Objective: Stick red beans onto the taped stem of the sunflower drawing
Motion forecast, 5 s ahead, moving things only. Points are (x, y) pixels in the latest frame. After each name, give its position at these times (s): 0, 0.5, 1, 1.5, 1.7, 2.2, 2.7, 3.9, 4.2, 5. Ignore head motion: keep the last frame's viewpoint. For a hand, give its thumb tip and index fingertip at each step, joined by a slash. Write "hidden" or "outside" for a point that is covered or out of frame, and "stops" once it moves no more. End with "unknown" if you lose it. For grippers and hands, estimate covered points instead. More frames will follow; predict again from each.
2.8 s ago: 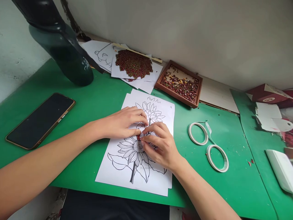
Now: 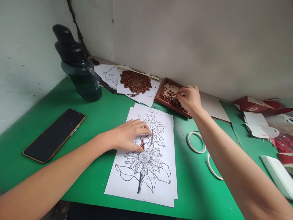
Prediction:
red bean: (176, 95) (147, 135) (143, 138) (143, 140) (143, 141) (143, 141) (143, 140) (140, 134) stops
left hand: (142, 150)/(151, 138) (138, 137)/(148, 136) (136, 137)/(144, 137) (139, 138)/(144, 139) (139, 138)/(145, 138) (141, 137)/(145, 138) (139, 136)/(146, 138) (140, 145)/(150, 137) (138, 143)/(150, 137) (138, 143)/(148, 138)
right hand: (179, 94)/(176, 96) (151, 136)/(147, 137) (148, 138)/(143, 139) (146, 141)/(143, 142) (146, 140)/(144, 143) (147, 140)/(143, 143) (149, 143)/(144, 143) (145, 153)/(142, 154) (143, 150)/(141, 151) (146, 149)/(141, 150)

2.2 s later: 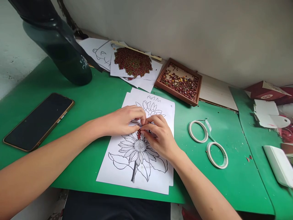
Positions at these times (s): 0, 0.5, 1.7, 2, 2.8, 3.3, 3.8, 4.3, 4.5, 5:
sunflower drawing sheet: (140, 137) (140, 137) (140, 137) (140, 137) (140, 137) (140, 137) (141, 125) stops
red bean: (140, 129) (140, 129) (137, 122) stops
left hand: (138, 125)/(143, 126) (135, 124)/(143, 126) (136, 133)/(148, 125) (134, 131)/(147, 125) (134, 132)/(146, 127) (135, 132)/(146, 127) (137, 120)/(144, 115) (142, 123)/(146, 117) stops
right hand: (144, 129)/(140, 131) (146, 132)/(140, 132) (142, 142)/(138, 143) (139, 139)/(137, 140) (143, 138)/(137, 139) (144, 138)/(137, 141) (160, 126)/(154, 126) (150, 129)/(144, 129) (147, 129)/(141, 130) (144, 129)/(140, 130)

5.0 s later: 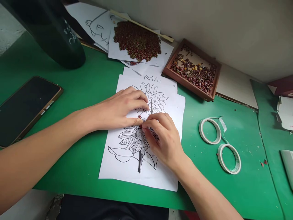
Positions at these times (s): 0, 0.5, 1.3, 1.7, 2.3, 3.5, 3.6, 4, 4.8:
right hand: (148, 126)/(143, 128) (146, 125)/(146, 127) (148, 127)/(142, 128) (148, 126)/(143, 126) (147, 127)/(144, 128) (153, 121)/(146, 122) (153, 121)/(146, 122) (159, 121)/(151, 119) (175, 119)/(168, 119)

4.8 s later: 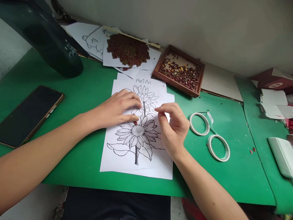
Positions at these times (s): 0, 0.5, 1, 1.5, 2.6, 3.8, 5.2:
red bean: hidden hidden hidden hidden hidden (180, 96) (172, 102)
left hand: (140, 117)/(142, 109) (137, 120)/(132, 121) (134, 121)/(134, 124) (133, 121)/(135, 125) (130, 120)/(135, 125) (135, 122)/(139, 123) (132, 117)/(140, 123)
right hand: (162, 113)/(155, 113) (195, 79)/(189, 75) (191, 78)/(184, 77) (188, 79)/(183, 79) (184, 76)/(183, 79) (184, 95)/(180, 96) (175, 102)/(171, 102)

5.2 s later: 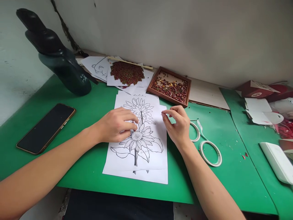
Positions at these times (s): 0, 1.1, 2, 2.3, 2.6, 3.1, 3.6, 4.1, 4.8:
red bean: (162, 113) (158, 115) (137, 139) stops
right hand: (165, 113)/(162, 113) (161, 116)/(158, 116) (141, 138)/(139, 141) stops

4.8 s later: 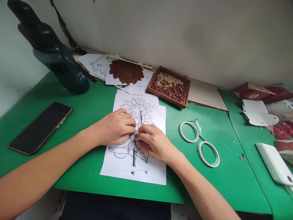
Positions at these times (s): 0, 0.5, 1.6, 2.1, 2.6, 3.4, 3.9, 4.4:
left hand: (129, 130)/(132, 134) (129, 130)/(132, 134) (130, 131)/(134, 134) (130, 125)/(134, 130) (130, 125)/(134, 129) (146, 151)/(141, 138) (147, 156)/(133, 153) (149, 161)/(136, 155)
right hand: (139, 139)/(136, 142) (139, 139)/(137, 141) (141, 136)/(138, 137) (149, 128)/(145, 129) (146, 132)/(142, 133) (141, 136)/(138, 122) (136, 150)/(133, 133) (139, 152)/(135, 134)

